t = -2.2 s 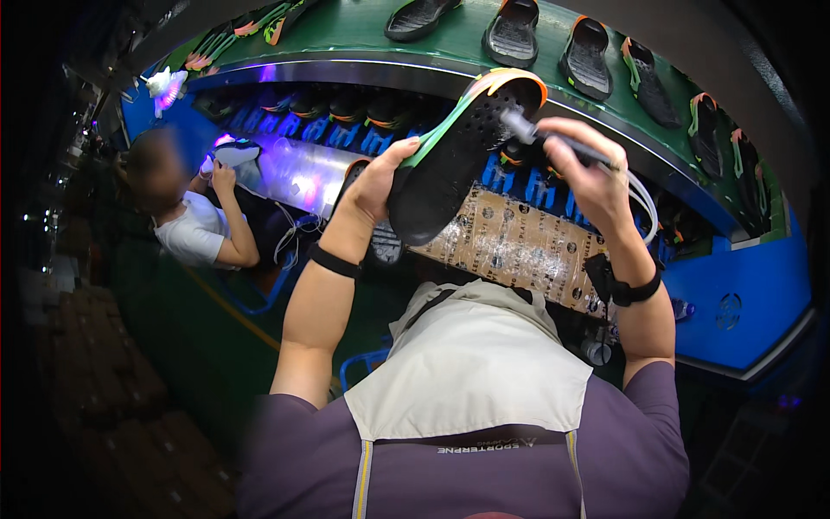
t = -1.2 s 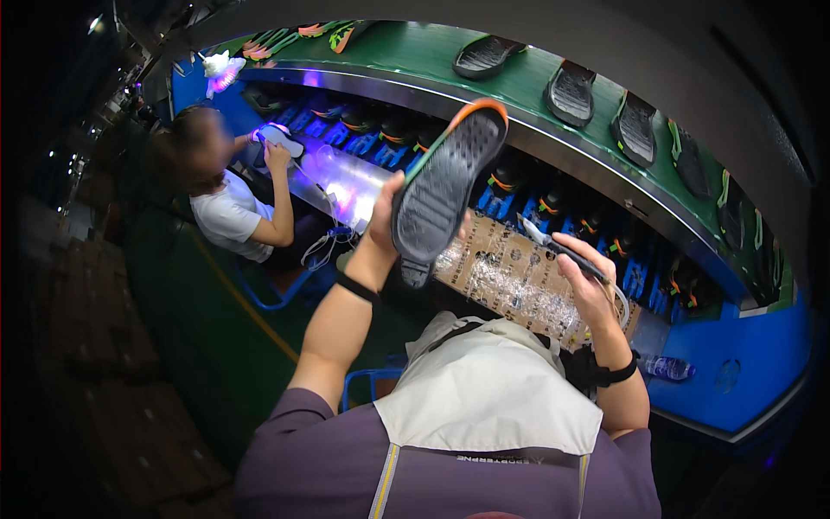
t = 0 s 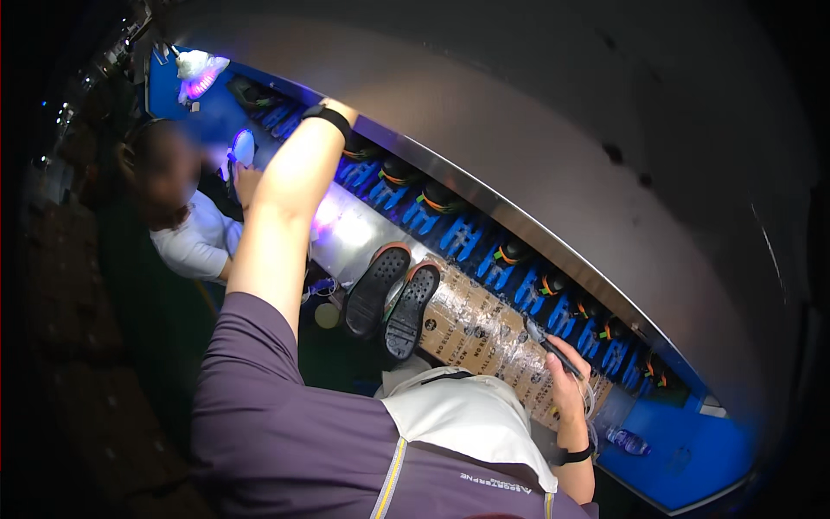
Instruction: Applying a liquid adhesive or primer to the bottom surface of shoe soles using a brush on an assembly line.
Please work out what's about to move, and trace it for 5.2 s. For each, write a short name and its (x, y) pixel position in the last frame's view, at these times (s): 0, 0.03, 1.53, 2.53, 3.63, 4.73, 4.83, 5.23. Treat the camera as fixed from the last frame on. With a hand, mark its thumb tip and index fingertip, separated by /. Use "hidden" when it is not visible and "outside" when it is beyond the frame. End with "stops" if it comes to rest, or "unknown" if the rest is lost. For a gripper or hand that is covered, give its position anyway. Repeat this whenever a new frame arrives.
glue brush with tube: (552, 348) (552, 347) (573, 354) (535, 400) (527, 374) (522, 389) (519, 389) (519, 403)
black sole with orange-green trim: hidden hidden (452, 298) (488, 329) (466, 324) (515, 294) (524, 286) (547, 308)
left hand: (402, 56)/(382, 54) (391, 54)/(371, 54) (447, 284)/(466, 273) (447, 298)/(506, 294) (410, 292)/(496, 282) (449, 233)/(557, 252) (477, 222)/(566, 248) (575, 250)/(582, 272)
right hand: (548, 357)/(551, 340) (547, 356)/(550, 340) (575, 359)/(572, 346) (526, 402)/(523, 386) (502, 394)/(502, 382) (513, 414)/(506, 395) (510, 402)/(504, 384) (513, 405)/(500, 391)

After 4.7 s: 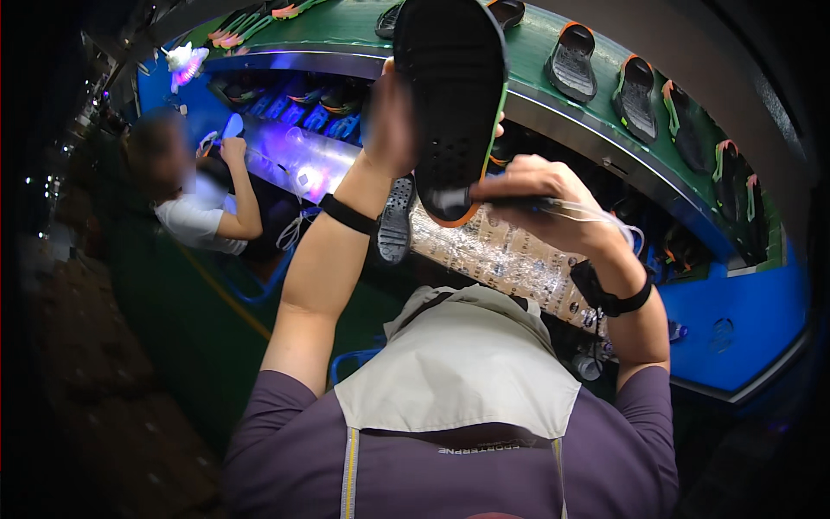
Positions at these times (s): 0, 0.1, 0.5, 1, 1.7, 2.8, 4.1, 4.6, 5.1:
glue brush with tube: (493, 200) (493, 206) (500, 228) (484, 216) (518, 211) (488, 142) (435, 160) (435, 223) (449, 241)
black sole with orange-green trim: (451, 106) (460, 101) (502, 135) (497, 146) (435, 247) (451, 174) (409, 145) (393, 123) (395, 106)
left hand: (371, 58)/(480, 70) (393, 50)/(489, 68) (496, 65)/(526, 101) (525, 94)/(515, 135) (407, 238)/(447, 247) (410, 181)/(464, 170) (373, 165)/(425, 147) (355, 145)/(428, 130) (346, 123)/(436, 116)
right hand: (494, 234)/(478, 210) (489, 226)/(474, 202) (496, 234)/(475, 215) (477, 227)/(458, 209) (512, 211)/(508, 207) (475, 146)/(477, 128) (429, 183)/(417, 159) (433, 239)/(407, 227) (450, 259)/(423, 241)

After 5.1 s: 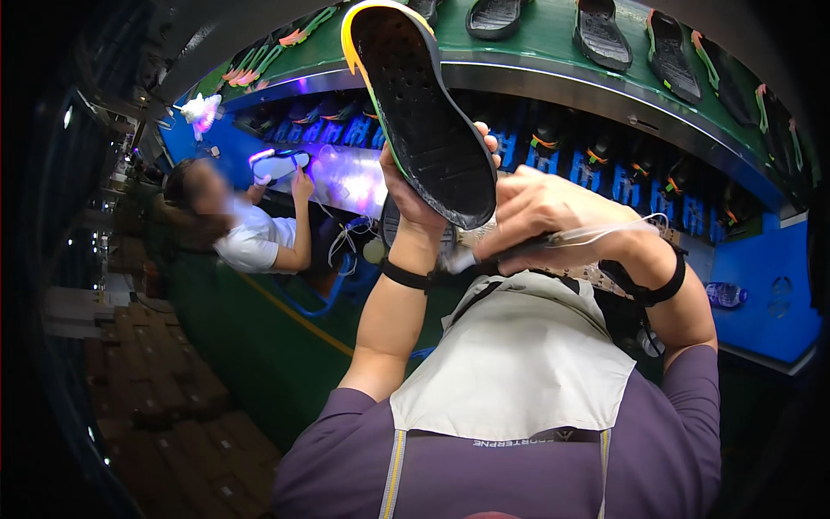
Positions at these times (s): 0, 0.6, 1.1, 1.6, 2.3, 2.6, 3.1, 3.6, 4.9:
glue brush with tube: (506, 250) (518, 247) (525, 242) (520, 228) (501, 169) (500, 196) (497, 192) (526, 169) (489, 156)
black sole with orange-green trim: (423, 114) (477, 112) (509, 144) (486, 145) (469, 155) (461, 154) (453, 156) (431, 144) (427, 188)
left hand: (376, 143)/(468, 116) (416, 116)/(483, 115) (465, 115)/(496, 125) (439, 126)/(477, 131) (426, 160)/(469, 154) (420, 158)/(468, 152) (414, 165)/(456, 151) (424, 182)/(435, 146) (397, 200)/(433, 182)
right hand: (509, 269)/(478, 256) (524, 265)/(493, 247) (523, 253)/(499, 236) (521, 246)/(502, 230) (499, 186)/(482, 161) (493, 219)/(481, 202) (490, 207)/(472, 184) (512, 173)/(509, 166) (476, 156)/(476, 152)

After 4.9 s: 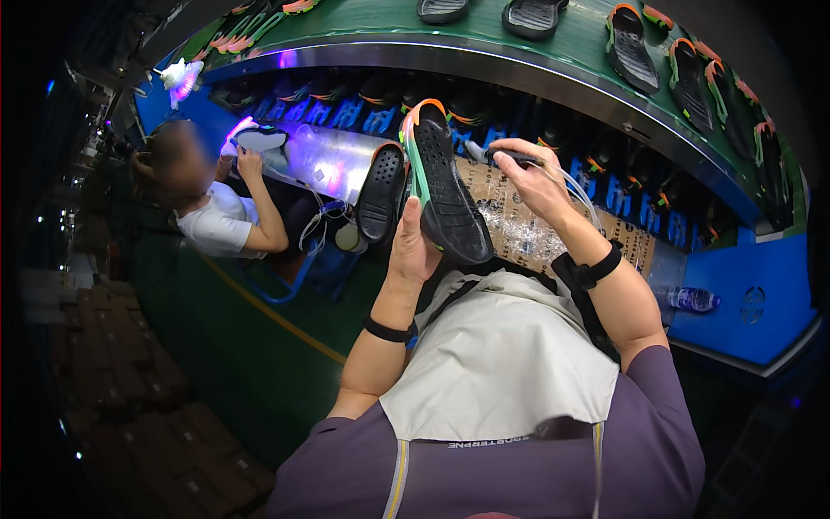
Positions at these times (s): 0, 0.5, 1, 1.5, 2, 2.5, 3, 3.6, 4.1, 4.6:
glue brush with tube: (508, 157) (546, 180) (557, 197) (574, 199) (567, 192) (550, 172) (571, 182) (514, 153) (479, 128) (506, 215)
black sole with orange-green trim: (445, 184) (421, 202) (370, 4) stops
black sole with orange-green trim: hidden hidden hidden hidden hidden (339, 30) (325, 55) (456, 180) (469, 184) (439, 164)
left hand: (410, 195)/(445, 177) (376, 207)/(426, 193) (341, 50)/(381, 57) (372, 36)/(346, 18) (309, 32)/(300, 31) (340, 17)/(338, 15) (334, 68)/(327, 61) (403, 161)/(451, 145) (412, 158)/(459, 138) (387, 147)/(436, 126)
right hand: (496, 155)/(493, 150) (544, 184)/(538, 174) (554, 202)/(551, 192) (566, 199)/(563, 191) (561, 195)/(561, 196) (547, 174)/(545, 167) (572, 183)/(567, 174) (509, 155)/(503, 144) (468, 132)/(464, 123) (504, 226)/(493, 214)

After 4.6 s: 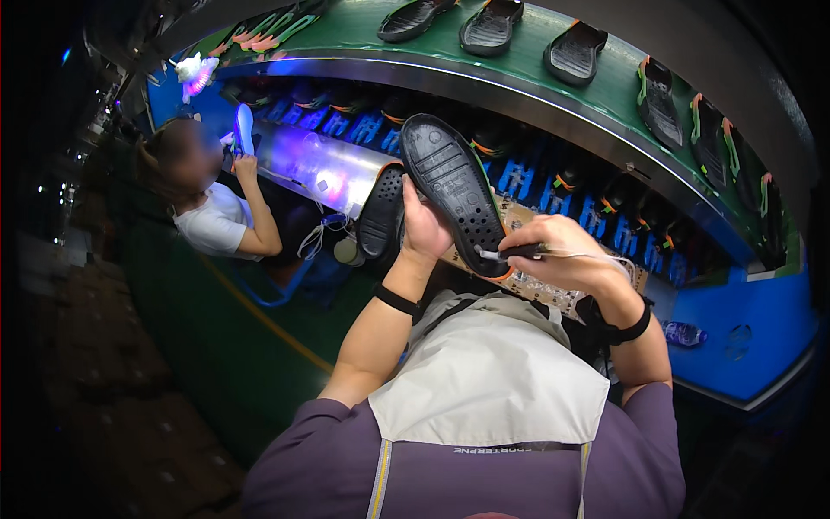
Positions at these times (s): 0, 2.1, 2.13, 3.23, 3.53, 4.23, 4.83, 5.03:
glue brush with tube: (519, 252) (509, 224) (509, 232) (541, 202) (550, 216) (506, 171) (485, 157) (488, 145)
black sole with orange-green trim: (455, 195) (454, 115) (464, 117) (441, 166) (451, 242) (484, 197) (473, 189) (457, 178)
left hand: (405, 172)/(456, 156) (376, 78)/(477, 74) (386, 74)/(479, 71) (394, 137)/(446, 136) (412, 233)/(456, 248) (448, 202)/(494, 196) (430, 195)/(483, 181) (422, 190)/(480, 176)
right hand: (516, 262)/(506, 249) (506, 246)/(487, 227) (508, 245)/(488, 223) (538, 215)/(528, 201) (542, 217)/(538, 212) (490, 168)/(494, 159) (474, 157)/(471, 133) (470, 162)/(470, 137)

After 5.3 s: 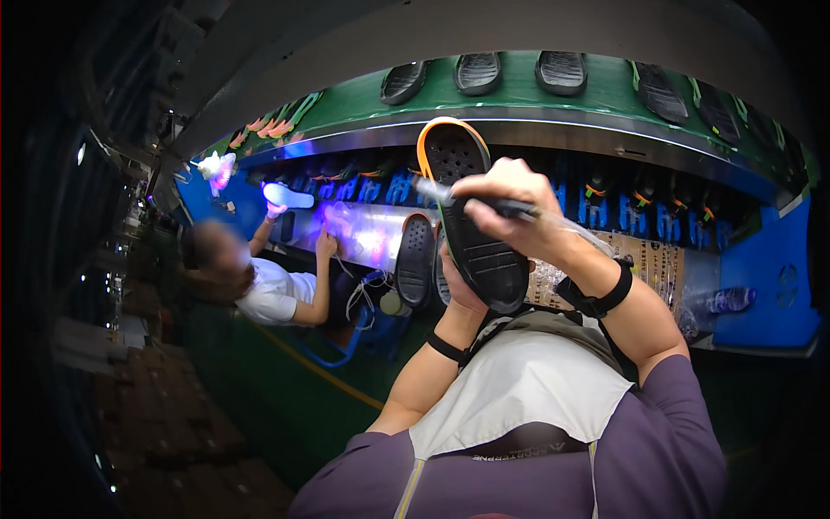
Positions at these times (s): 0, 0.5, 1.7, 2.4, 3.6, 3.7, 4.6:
glue brush with tube: (480, 200) (469, 261) (489, 252) (511, 283) (487, 236) (492, 253) (523, 228)
black sole with orange-green trim: (473, 217) (447, 203) (433, 174) (500, 187) (460, 203) (458, 204) (437, 213)
left hand: (442, 233)/(487, 209) (429, 239)/(467, 209) (379, 195)/(468, 176) (454, 172)/(482, 177) (422, 219)/(469, 203) (419, 220)/(465, 201) (428, 240)/(441, 214)
right hand: (472, 213)/(456, 194) (469, 260)/(448, 248) (501, 293)/(477, 274) (512, 288)/(483, 276) (486, 256)/(469, 237) (486, 272)/(468, 254) (512, 231)/(508, 228)

